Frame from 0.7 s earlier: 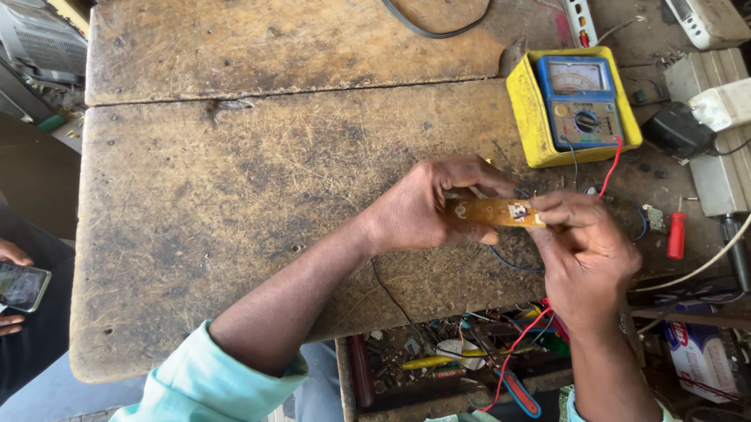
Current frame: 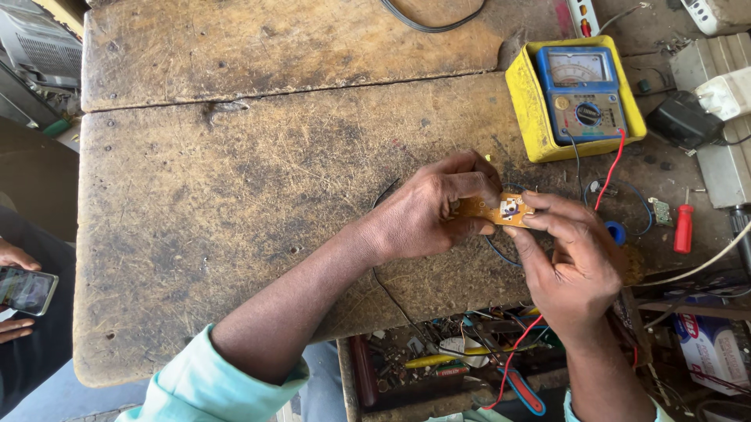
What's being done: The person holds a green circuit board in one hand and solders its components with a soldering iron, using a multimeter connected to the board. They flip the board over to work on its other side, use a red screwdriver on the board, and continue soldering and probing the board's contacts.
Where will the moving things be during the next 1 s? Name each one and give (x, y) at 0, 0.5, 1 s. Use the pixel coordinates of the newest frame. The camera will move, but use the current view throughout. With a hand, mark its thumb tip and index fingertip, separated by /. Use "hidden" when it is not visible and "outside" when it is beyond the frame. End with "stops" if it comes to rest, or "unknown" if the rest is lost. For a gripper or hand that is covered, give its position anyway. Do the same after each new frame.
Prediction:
small brown circuit board: (498, 209) (488, 190) (469, 202)
left hand: (489, 235)/(496, 205) (478, 212)/(479, 198) (469, 209)/(477, 196)
right hand: (509, 226)/(531, 212) (711, 282)/outside (726, 276)/outside

